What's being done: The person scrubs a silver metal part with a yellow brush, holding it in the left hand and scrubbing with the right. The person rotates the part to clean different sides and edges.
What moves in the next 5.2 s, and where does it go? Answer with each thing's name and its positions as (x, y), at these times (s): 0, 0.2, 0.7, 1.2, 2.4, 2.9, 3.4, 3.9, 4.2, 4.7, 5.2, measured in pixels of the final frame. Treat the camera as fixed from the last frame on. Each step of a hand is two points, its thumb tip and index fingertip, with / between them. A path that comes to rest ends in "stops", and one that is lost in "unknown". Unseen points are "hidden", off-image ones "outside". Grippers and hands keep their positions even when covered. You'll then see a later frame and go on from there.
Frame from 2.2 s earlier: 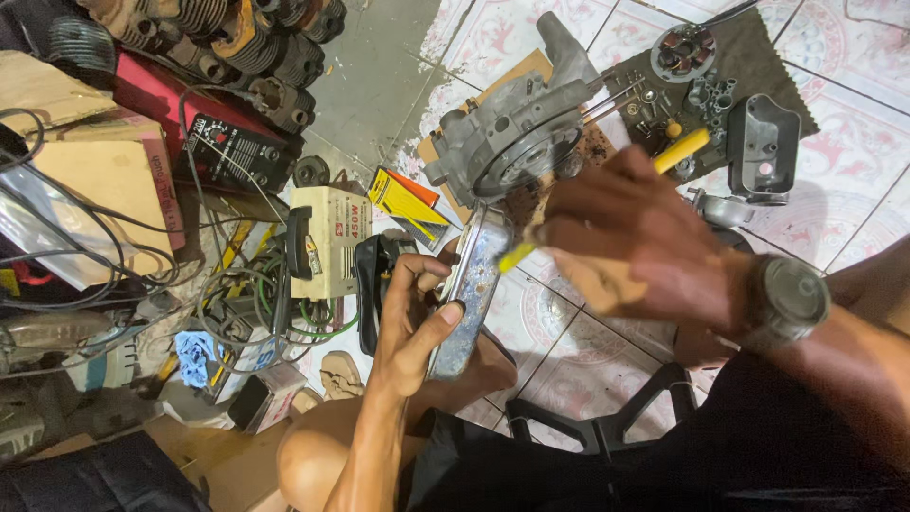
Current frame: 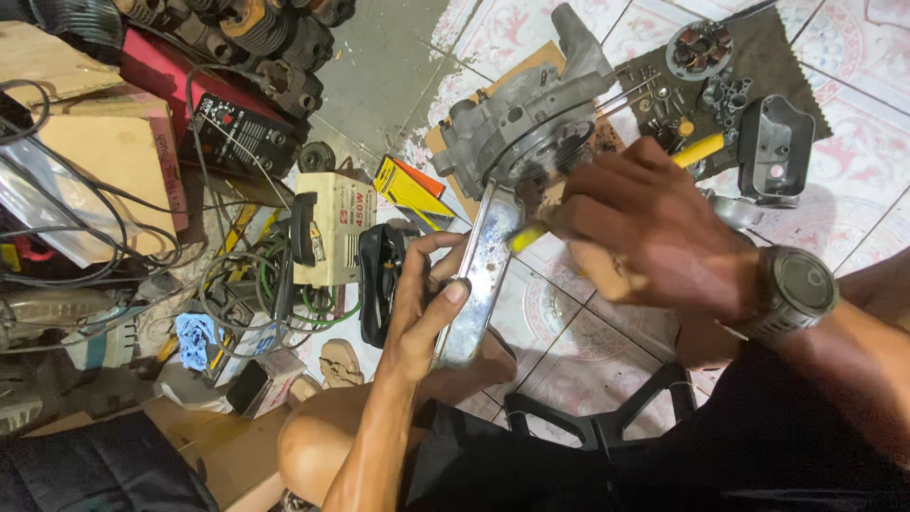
silver metal cover: (481, 276) (480, 274) (484, 266) (490, 263) (498, 265) (498, 274) (502, 281) (498, 282) (496, 286) (504, 294) (508, 294)
yellow brush: (532, 235) (517, 280) (526, 252) (522, 260) (519, 271) (541, 213) (556, 193) (546, 208) (546, 207) (556, 229) (560, 256)
left hand: (462, 287)/(462, 241) (462, 286)/(459, 241) (475, 295)/(459, 237) (481, 300)/(458, 236) (486, 301)/(470, 242) (483, 308)/(473, 248) (475, 325)/(478, 254) (477, 319)/(479, 255) (475, 320)/(476, 256) (478, 332)/(483, 263) (481, 338)/(488, 270)
right hand: (575, 232)/(560, 235) (568, 262)/(551, 272) (560, 242)/(556, 243) (572, 247)/(562, 261) (577, 255)/(561, 265) (586, 216)/(568, 210) (593, 188)/(581, 187) (588, 218)/(576, 209) (575, 220)/(573, 202) (591, 225)/(582, 231) (591, 244)/(582, 251)

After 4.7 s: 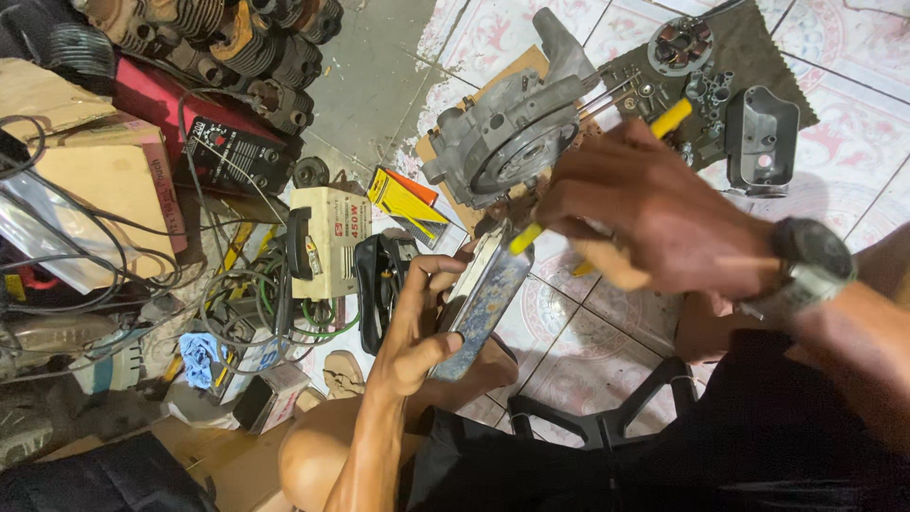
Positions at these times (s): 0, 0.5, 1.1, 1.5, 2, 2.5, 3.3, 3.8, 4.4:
yellow brush: (528, 236) (530, 263) (528, 275) (530, 262) (534, 252) (530, 244) (530, 252) (527, 240) (523, 238)
right hand: (562, 231)/(552, 237) (557, 251)/(553, 256) (556, 249)/(554, 264) (558, 250)/(557, 256) (555, 241)/(551, 252) (557, 240)/(547, 243) (558, 244)/(554, 248) (554, 234)/(549, 239) (556, 227)/(554, 235)

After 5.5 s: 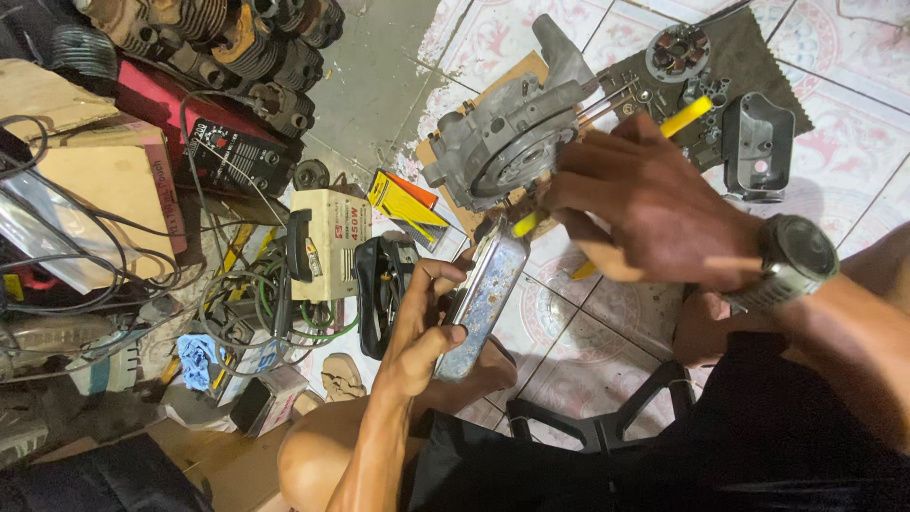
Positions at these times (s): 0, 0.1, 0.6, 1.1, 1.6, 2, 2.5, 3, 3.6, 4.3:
yellow brush: (529, 223) (524, 239) (526, 222) (516, 248) (524, 229) (516, 249) (522, 220) (511, 256) (509, 260) (509, 251)
right hand: (566, 213)/(558, 226) (556, 231)/(555, 240) (564, 219)/(562, 234) (549, 229)/(536, 233) (561, 221)/(550, 231) (558, 226)/(555, 245) (554, 213)/(547, 225) (556, 237)/(554, 252) (560, 243)/(549, 242) (558, 240)/(546, 241)

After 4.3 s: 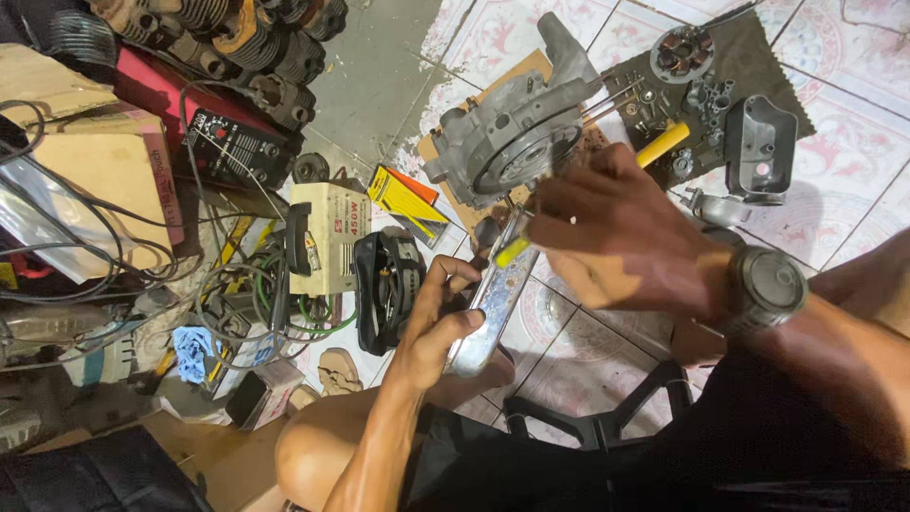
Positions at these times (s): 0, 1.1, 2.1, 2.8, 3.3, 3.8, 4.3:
silver metal cover: (495, 294) (500, 302) (509, 308) (486, 240) (445, 274) (452, 299) (443, 287)
yellow brush: (515, 250) (526, 234) (523, 258) (543, 174) (510, 232) (486, 323) (490, 328)
left hand: (475, 322)/(476, 286) (483, 321)/(484, 291) (487, 330)/(486, 281) (372, 281)/(430, 230) (386, 269)/(412, 234) (419, 250)/(419, 233) (436, 260)/(423, 240)
right hand: (563, 240)/(553, 241) (570, 236)/(546, 240) (548, 258)/(523, 243) (551, 200)/(559, 181) (524, 247)/(520, 232) (513, 302)/(514, 315) (515, 322)/(526, 320)

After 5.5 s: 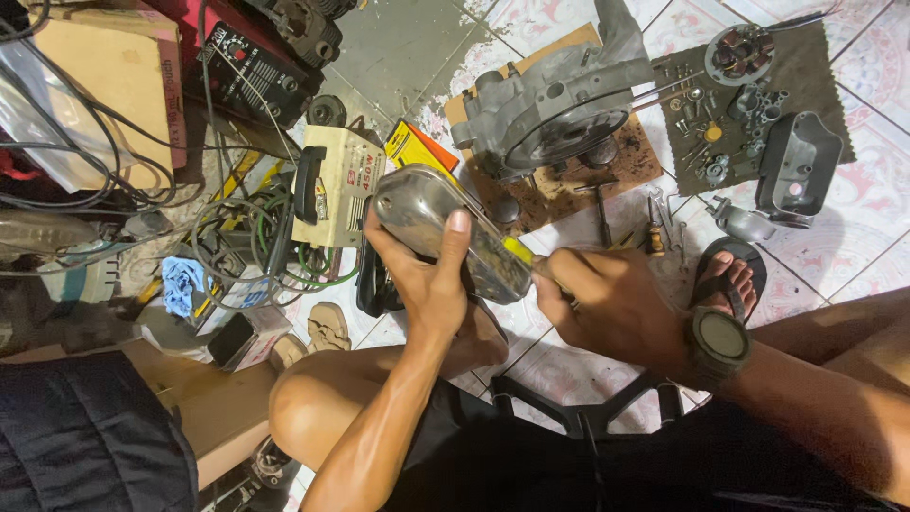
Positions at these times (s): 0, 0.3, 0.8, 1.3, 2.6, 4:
silver metal cover: (448, 232) (440, 232) (448, 235) (439, 233) (465, 248) (479, 254)
left hand: (468, 213)/(389, 191) (460, 218)/(386, 195) (470, 221)/(396, 196) (465, 222)/(388, 196) (477, 241)/(419, 197) (505, 266)/(435, 195)
right hand: (538, 279)/(555, 288) (540, 281)/(547, 290) (539, 276)/(546, 287) (541, 291)/(547, 296) (547, 288)/(559, 299) (559, 298)/(561, 294)

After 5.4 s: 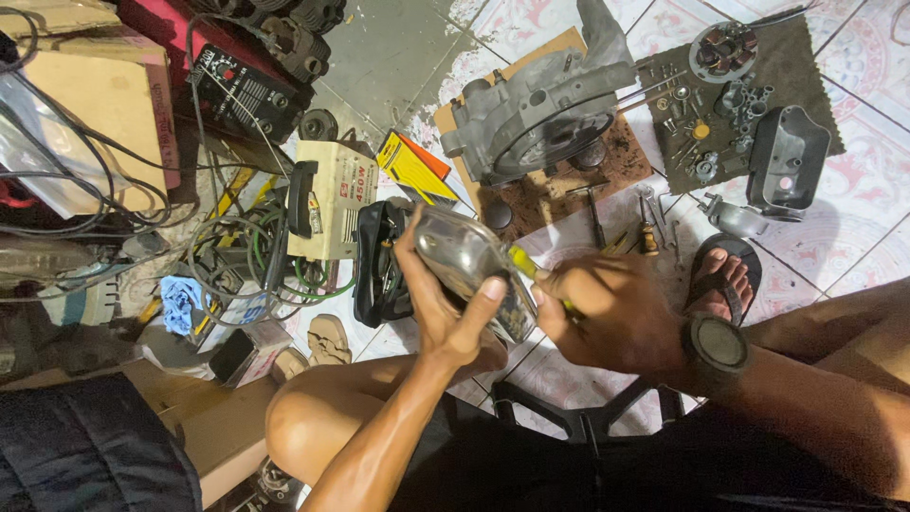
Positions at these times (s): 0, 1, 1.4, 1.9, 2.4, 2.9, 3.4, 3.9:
left hand: (508, 290)/(430, 215) (509, 292)/(421, 205) (503, 290)/(413, 205) (504, 290)/(413, 204) (513, 296)/(423, 207) (502, 290)/(411, 204) (508, 294)/(417, 210) (502, 296)/(405, 209)

